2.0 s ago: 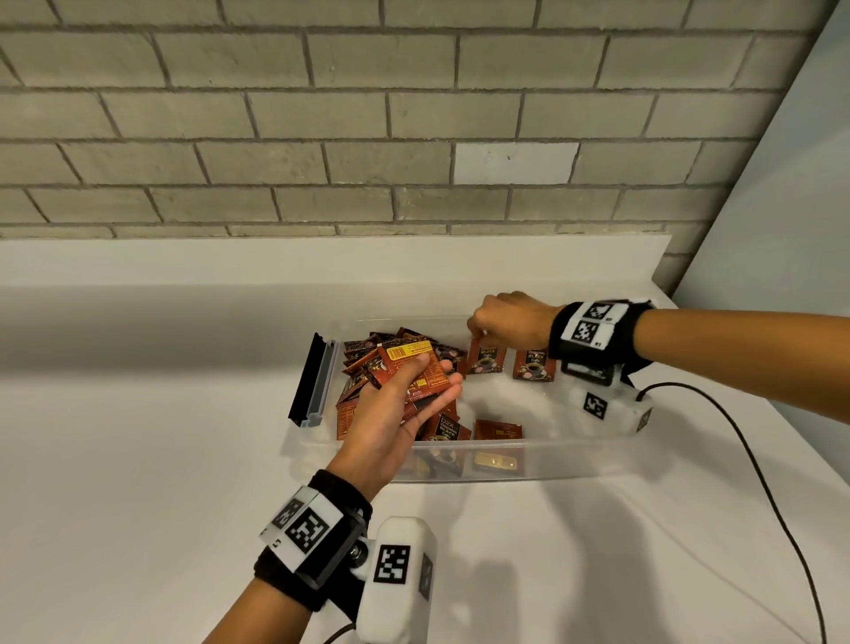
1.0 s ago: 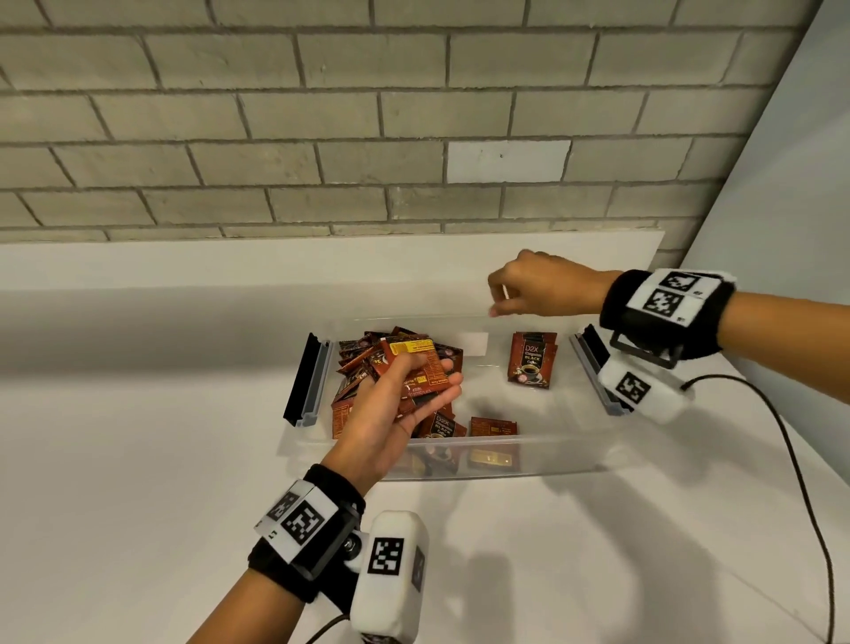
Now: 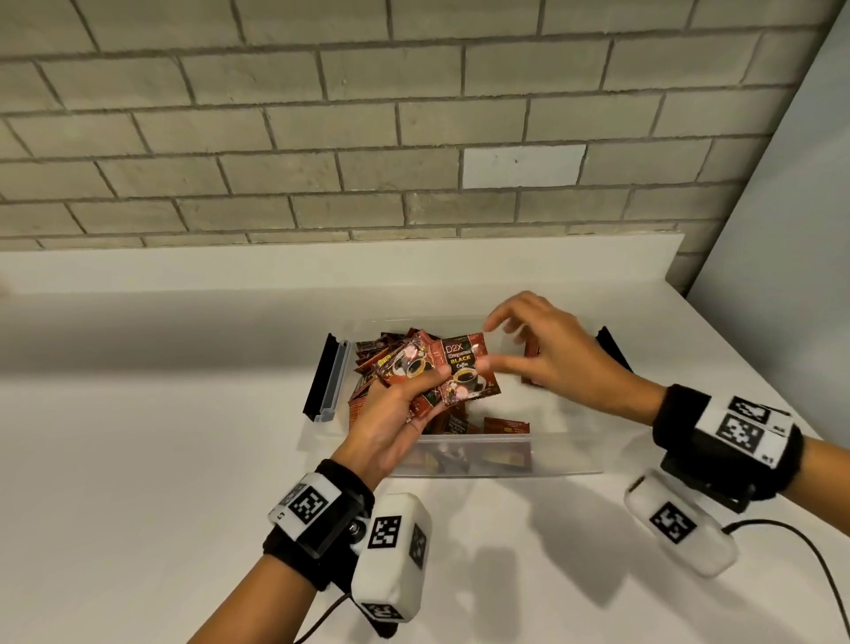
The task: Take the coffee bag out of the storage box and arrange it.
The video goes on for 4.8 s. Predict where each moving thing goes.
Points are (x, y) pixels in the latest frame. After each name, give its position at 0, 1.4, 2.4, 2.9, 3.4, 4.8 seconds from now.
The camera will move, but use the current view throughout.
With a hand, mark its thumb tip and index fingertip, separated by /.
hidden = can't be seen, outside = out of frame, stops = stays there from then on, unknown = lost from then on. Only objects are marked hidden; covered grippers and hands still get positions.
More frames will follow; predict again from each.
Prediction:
first bunch of red coffee sachets: (412, 361) (421, 370) (424, 363) (438, 361) (447, 360) (437, 369)
red coffee sachet: (466, 368) (545, 364) (548, 377) hidden hidden hidden
red coffee sachet: hidden (462, 388) (529, 346) (549, 371) (545, 371) (548, 393)
left hand: (452, 374)/(449, 358) (442, 368)/(441, 364) (445, 356)/(442, 348) (448, 363)/(454, 355) (456, 366)/(456, 354) (449, 359)/(451, 352)
right hand: (479, 369)/(483, 337) (558, 340)/(554, 339) (534, 330)/(532, 333) (553, 349)/(548, 337) (545, 353)/(544, 336) (521, 343)/(519, 337)

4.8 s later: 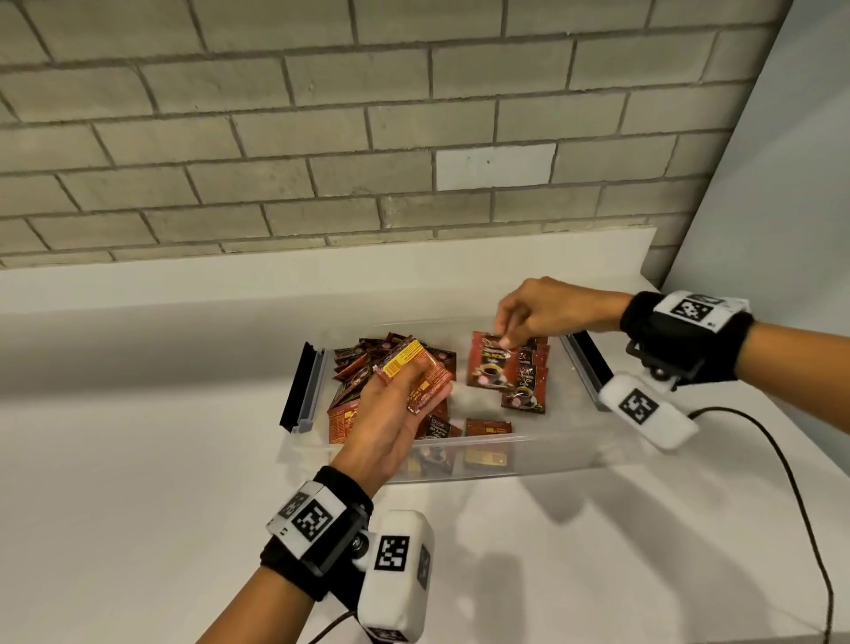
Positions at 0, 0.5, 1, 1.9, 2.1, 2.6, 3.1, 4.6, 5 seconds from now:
first bunch of red coffee sachets: (416, 373) (435, 367) (469, 390) (533, 410) hidden hidden hidden hidden hidden
red coffee sachet: (494, 361) (533, 384) (533, 403) hidden hidden hidden hidden hidden hidden
thick stack of red coffee sachets: hidden hidden hidden hidden hidden (397, 362) (356, 327) (397, 381) (417, 394)
left hand: (426, 362)/(429, 356) (427, 366)/(436, 354) (445, 398)/(465, 383) (383, 384)/(388, 370) (386, 398)/(382, 356) (397, 384)/(399, 365) (342, 312)/(348, 320) (421, 391)/(442, 364) (446, 377)/(464, 360)
right hand: (498, 344)/(496, 338) (540, 355)/(539, 357) (469, 373)/(460, 375) (497, 377)/(498, 367) (472, 430)/(460, 393) (447, 422)/(453, 421) (442, 370)/(445, 349) (423, 440)/(427, 383) (439, 460)/(354, 374)

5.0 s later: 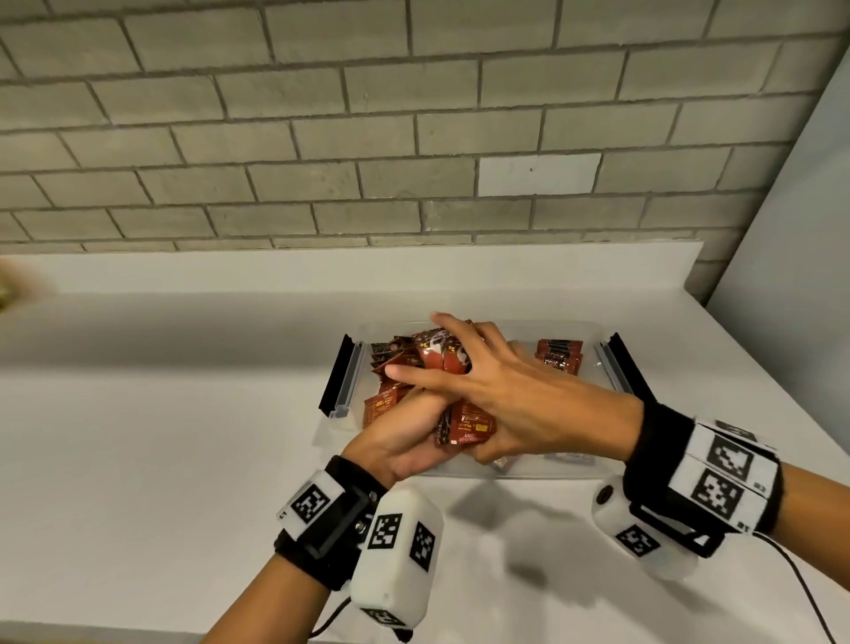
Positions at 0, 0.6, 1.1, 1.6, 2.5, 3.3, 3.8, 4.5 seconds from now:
thick stack of red coffee sachets: (452, 388) (469, 387) (466, 372) (476, 385) (503, 350) (502, 359) (492, 346) (479, 339)
left hand: (480, 373)/(498, 358) (479, 363)/(503, 360) (451, 359)/(489, 355) (463, 349)/(515, 370) (521, 333)/(543, 347) (538, 374)/(548, 351) (525, 346)/(530, 342) (521, 364)/(522, 350)
right hand: (468, 453)/(394, 363) (465, 434)/(416, 321) (467, 429)/(439, 330) (476, 440)/(434, 317) (503, 402)/(468, 297) (511, 410)/(462, 332) (536, 325)/(538, 314) (570, 344)/(550, 323)

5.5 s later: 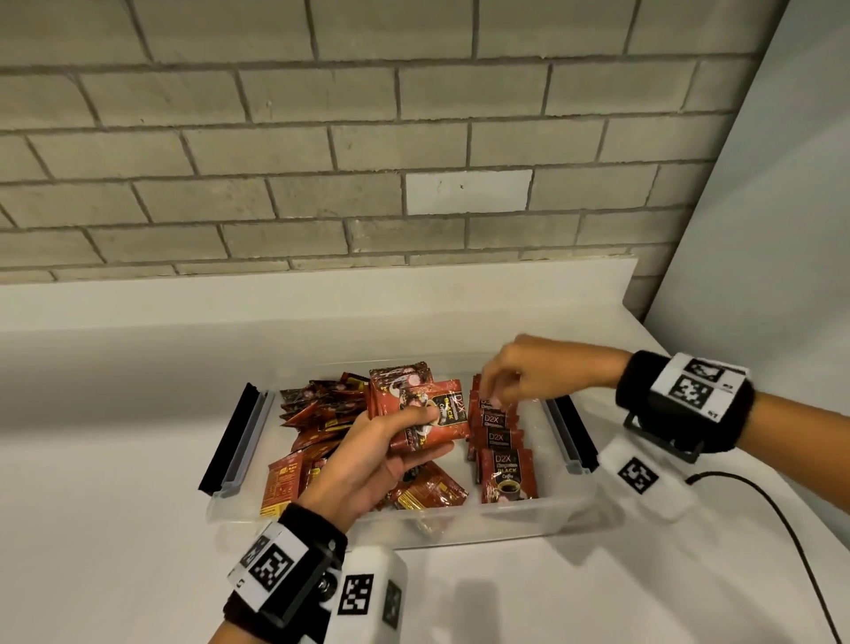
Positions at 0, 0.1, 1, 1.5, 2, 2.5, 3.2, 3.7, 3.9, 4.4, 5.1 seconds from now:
red coffee sachet: (440, 412) (445, 411) (504, 463) (498, 449) hidden hidden hidden hidden hidden hidden hidden
red coffee sachet: hidden hidden (427, 416) (440, 409) (469, 384) (495, 444) (496, 443) hidden hidden hidden hidden
red coffee sachet: hidden hidden hidden hidden hidden (442, 418) (485, 392) (498, 443) (497, 446) hidden hidden
red coffee sachet: hidden hidden hidden hidden hidden hidden hidden (431, 399) (445, 408) (502, 457) (508, 482)
left hand: (440, 411)/(442, 411) (445, 417)/(447, 406) (423, 395)/(425, 385) (437, 408)/(438, 389) (416, 387)/(426, 389) (430, 403)/(432, 392) (416, 393)/(427, 392) (432, 409)/(435, 405) (444, 421)/(443, 407) (410, 397)/(425, 399) (443, 426)/(439, 413)
right hand: (489, 401)/(480, 401) (464, 364)/(462, 373) (506, 478)/(497, 457) (466, 417)/(463, 417) (485, 366)/(477, 364) (500, 451)/(478, 443) (483, 365)/(460, 369) (492, 435)/(479, 431) (459, 365)/(449, 358) (504, 433)/(500, 432) (465, 385)/(462, 411)

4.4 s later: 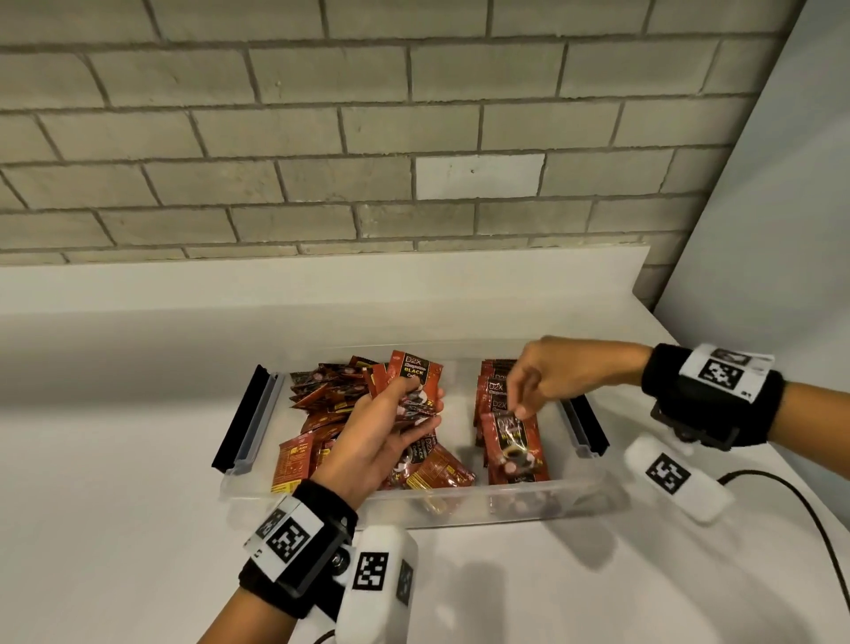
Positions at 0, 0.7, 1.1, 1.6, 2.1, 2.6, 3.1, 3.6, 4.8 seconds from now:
thick stack of red coffee sachets: (409, 384) (405, 387) (404, 391) (407, 388) (409, 386) (412, 378) (451, 386) (517, 453) (520, 458)
red coffee sachet: (511, 440) (517, 464) (517, 464) hidden hidden hidden hidden hidden hidden
red coffee sachet: hidden (453, 395) (462, 377) (518, 454) (516, 464) hidden hidden hidden hidden
red coffee sachet: hidden hidden hidden (440, 391) (459, 401) (519, 457) (519, 463) hidden hidden
left hand: (420, 381)/(435, 383) (453, 409)/(448, 396) (440, 383)/(443, 387) (437, 393)/(440, 387) (453, 403)/(450, 387) (412, 381)/(419, 366) (431, 425)/(460, 377) (454, 438)/(459, 413) (474, 440)/(519, 422)
right hand: (513, 417)/(509, 417) (476, 369)/(472, 395) (484, 365)/(482, 366) (521, 441)/(522, 430) (473, 377)/(463, 369) (521, 450)/(523, 436) (519, 428)/(496, 397) (512, 440)/(515, 429) (514, 441)/(520, 391)

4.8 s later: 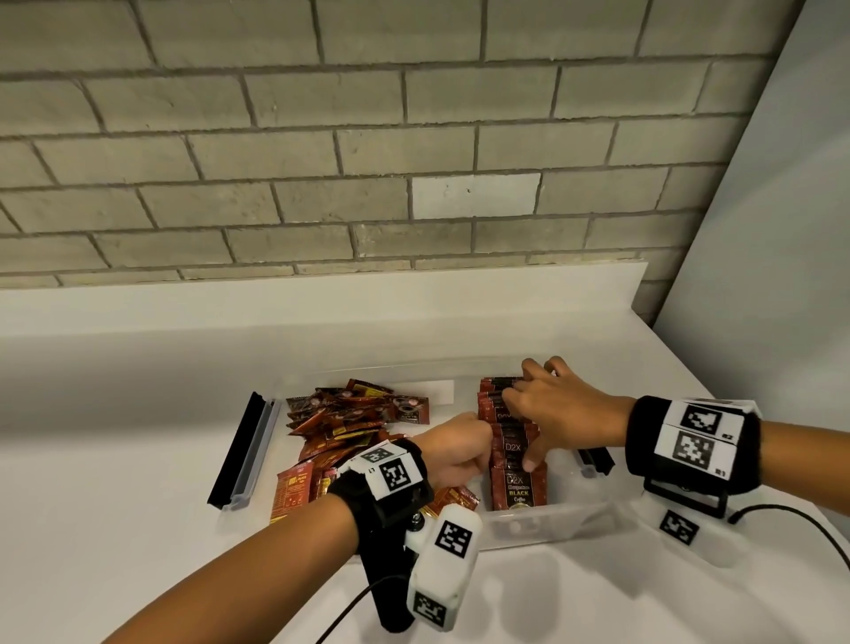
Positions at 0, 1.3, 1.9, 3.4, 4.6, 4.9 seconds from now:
loose bunch of red and yellow coffee sachets: hidden hidden (364, 451) (340, 404) (351, 408) (335, 407)
left hand: (474, 467)/(521, 449) (484, 497)/(527, 481) (399, 404)/(414, 395) (323, 396)/(328, 388) (356, 388)/(372, 385) (337, 388)/(351, 380)
right hand: (516, 469)/(521, 415) (573, 445)/(532, 469) (455, 465)/(433, 438) (372, 397)/(362, 398) (433, 431)/(434, 433) (433, 504)/(430, 476)

